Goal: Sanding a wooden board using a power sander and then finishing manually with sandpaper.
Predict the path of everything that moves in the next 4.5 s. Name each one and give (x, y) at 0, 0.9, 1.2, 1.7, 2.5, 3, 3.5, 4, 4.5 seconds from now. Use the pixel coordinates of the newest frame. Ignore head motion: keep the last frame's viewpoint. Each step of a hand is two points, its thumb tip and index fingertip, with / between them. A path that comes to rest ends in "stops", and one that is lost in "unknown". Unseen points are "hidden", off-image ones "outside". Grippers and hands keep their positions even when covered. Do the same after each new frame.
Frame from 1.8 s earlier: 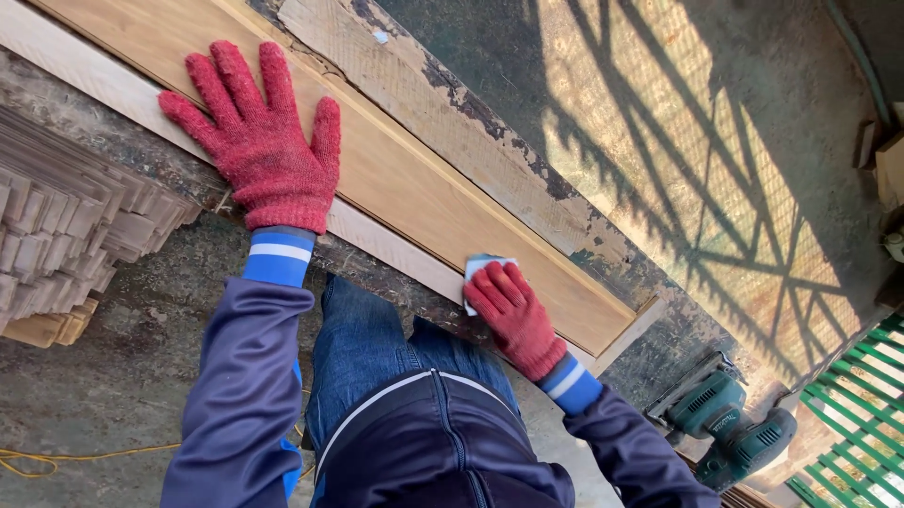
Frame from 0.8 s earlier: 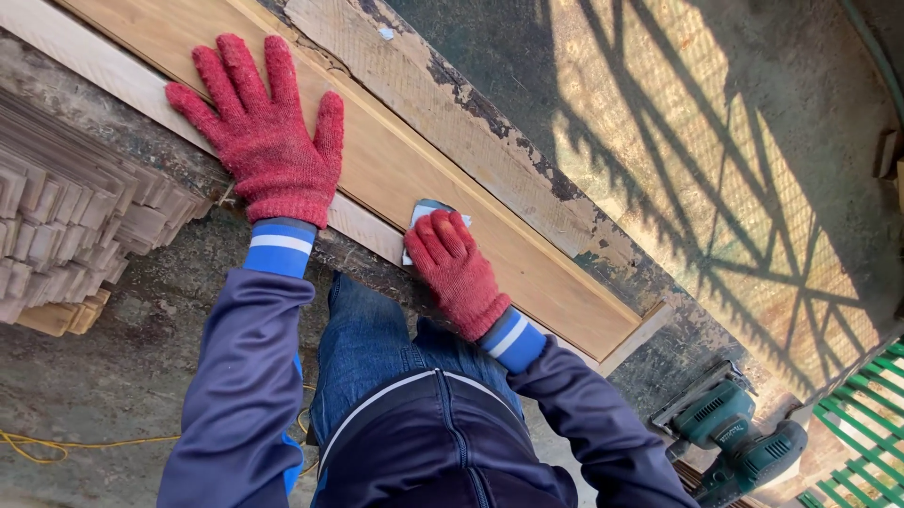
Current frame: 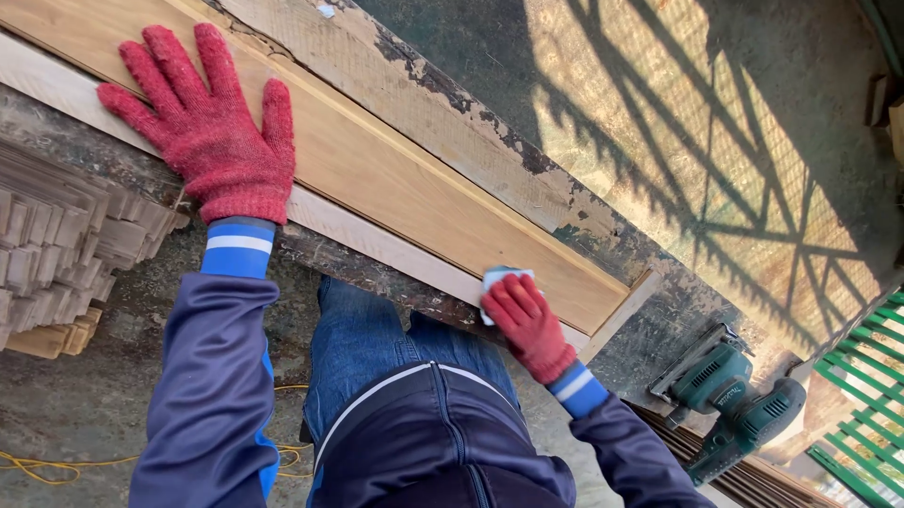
folded light-blue sandpaper: (504, 285) (600, 263) (444, 193) (525, 220) (620, 259) (628, 255) (595, 212) (549, 209) (503, 207)
left hand: (281, 81)/(207, 22) (325, 106)/(267, 35) (369, 145)/(353, 63) (387, 184)/(365, 68) (379, 184)/(345, 65) (378, 180)/(339, 63) (384, 182)/(340, 72) (376, 187)/(353, 66) (377, 189)/(352, 69)
right hand: (492, 315)/(478, 290) (561, 267)/(574, 252) (425, 231)/(434, 199) (506, 244)/(522, 218) (592, 264)/(602, 252) (593, 253)/(607, 243) (564, 222)/(580, 204) (526, 237)/(534, 209) (490, 239)/(494, 208)

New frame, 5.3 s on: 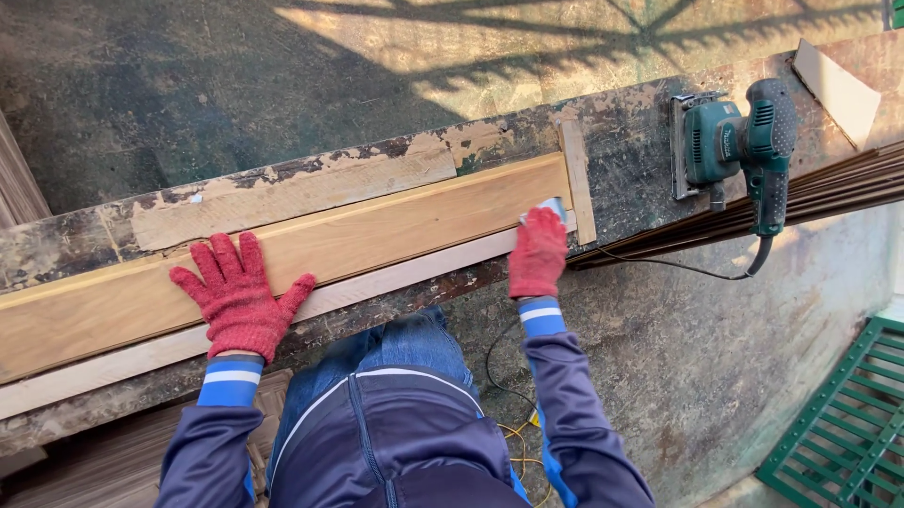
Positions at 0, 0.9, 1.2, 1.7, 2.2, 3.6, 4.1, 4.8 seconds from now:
folded light-blue sandpaper: (547, 212) (508, 206) (401, 225) (500, 212) (526, 203) (489, 205) (483, 216) (500, 207)
left hand: (314, 283)/(249, 240) (310, 273)/(248, 230) (308, 275)/(246, 231) (280, 247)/(227, 226) (308, 193)/(245, 191) (290, 197)/(235, 200) stops
right hand: (518, 234)/(520, 214) (487, 227)/(483, 210) (395, 255)/(386, 239) (507, 248)/(487, 226) (555, 223)/(520, 212) (512, 223)/(481, 218) (505, 237)/(477, 227) (527, 223)/(493, 218)

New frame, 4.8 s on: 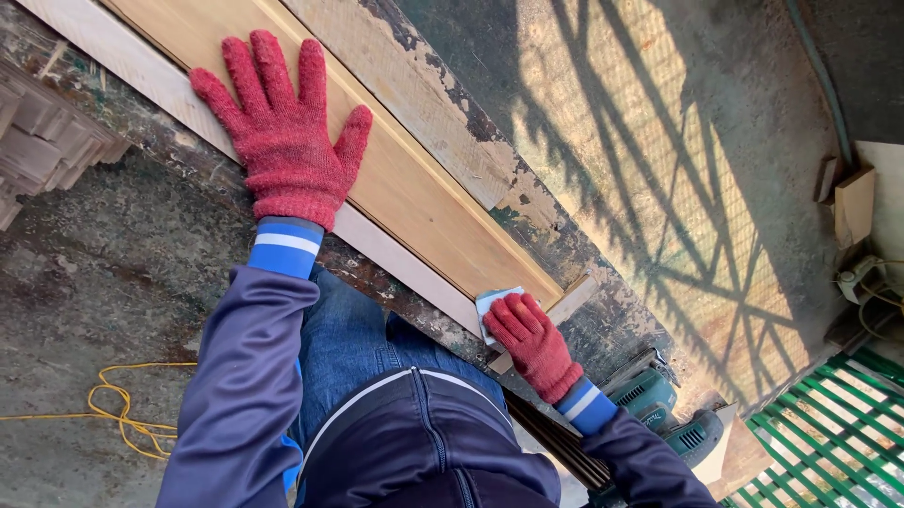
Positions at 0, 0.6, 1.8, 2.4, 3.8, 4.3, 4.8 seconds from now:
folded light-blue sandpaper: (496, 306) (497, 309) (517, 322) (519, 302) (453, 228) (510, 320) (240, 108)
left hand: (366, 110)/(310, 40) (360, 109)/(303, 40) (362, 98)/(305, 29) (358, 98)/(300, 26) (364, 111)/(308, 36) (208, 209)/(120, 189) (168, 213)/(97, 187)
right hand: (498, 337)/(484, 311) (498, 336)/(484, 310) (520, 352)/(506, 324) (519, 328)/(507, 304) (453, 267)/(447, 240) (504, 343)/(496, 327) (250, 151)/(232, 136)

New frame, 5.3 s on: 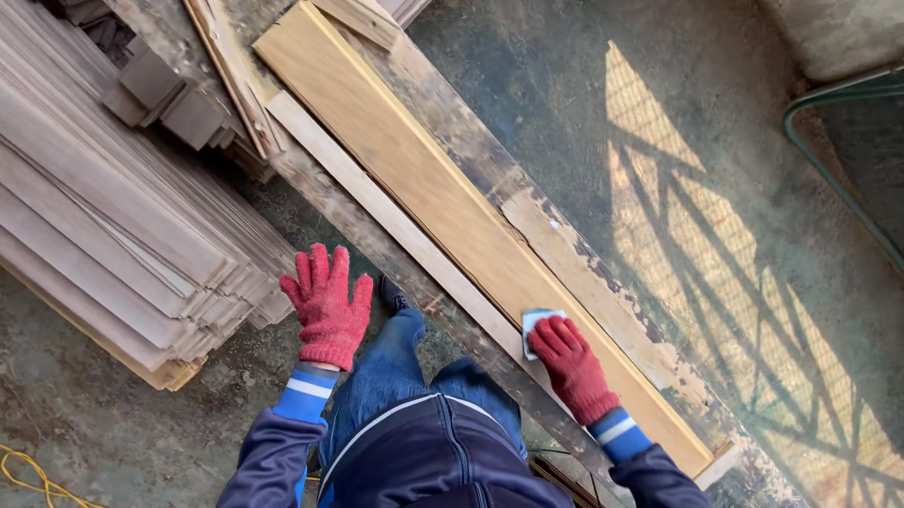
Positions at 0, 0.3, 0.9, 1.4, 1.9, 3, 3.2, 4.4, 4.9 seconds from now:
folded light-blue sandpaper: (540, 325) (407, 181) (443, 202) (288, 25) (263, 4) (258, 35) (273, 59) (269, 25) (312, 65)
left hand: (369, 282)/(344, 254) (378, 261)/(358, 228) (285, 136)/(260, 104) (267, 78)/(258, 62) (264, 83)/(255, 64) (258, 75)/(254, 58) (258, 72)/(253, 57) (255, 76)/(247, 61) (253, 75)/(245, 58)
right hand: (535, 355)/(526, 332) (413, 222)/(402, 199) (439, 238)/(430, 209) (284, 55)/(278, 46) (253, 43)/(252, 23) (248, 63)/(247, 59) (262, 79)/(263, 73) (254, 59)/(262, 51) (288, 87)/(299, 82)

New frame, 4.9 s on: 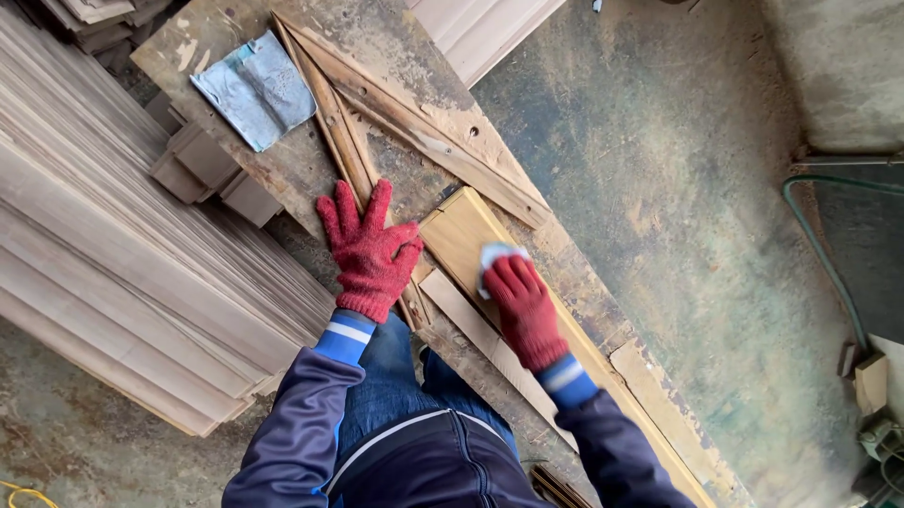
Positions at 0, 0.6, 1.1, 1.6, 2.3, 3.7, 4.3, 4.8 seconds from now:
folded light-blue sandpaper: (500, 260) (512, 302) (424, 229) (453, 253) (543, 336) (577, 315) (544, 276) (547, 306)
left hand: (417, 236)/(415, 224) (560, 434)/(587, 392) (561, 437)/(563, 393) (561, 438)/(572, 402) (411, 253)/(406, 229) (425, 232)/(415, 228) (427, 236)/(412, 224) (422, 237)/(412, 215)
right hand: (475, 284)/(481, 271) (519, 333)/(500, 314) (431, 272)/(415, 248) (456, 293)/(443, 273) (531, 361)/(528, 343) (555, 331)/(566, 319) (531, 303)/(536, 285) (531, 321)/(537, 312)

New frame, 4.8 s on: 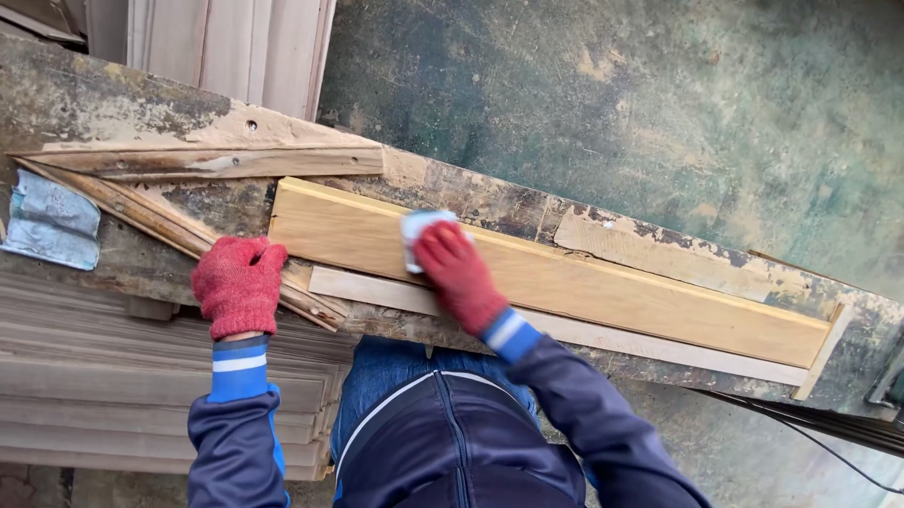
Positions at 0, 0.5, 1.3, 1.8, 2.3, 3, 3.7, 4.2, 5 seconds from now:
folded light-blue sandpaper: (425, 231) (555, 281) (519, 276) (398, 225) (382, 228) (392, 238) (649, 291) (659, 309) (609, 317)
long yellowish wooden board: (544, 279) (544, 279) (544, 279) (544, 279) (544, 279) (544, 279) (537, 273) (554, 300) (552, 294)
left hand: (270, 246)/(250, 234) (340, 250)/(275, 216) (338, 251)/(273, 219) (339, 252)/(273, 222) (336, 254)/(270, 227) (338, 249)/(277, 218) (246, 220)/(221, 242) (262, 288)/(242, 301) (360, 246)/(305, 217)
right hand: (421, 254)/(416, 243) (556, 300)/(542, 291) (524, 286)/(507, 283) (416, 245)/(400, 241) (398, 249)/(384, 244) (387, 274)/(388, 256) (626, 314)/(632, 296) (633, 332)/(645, 313) (589, 345)/(593, 316)

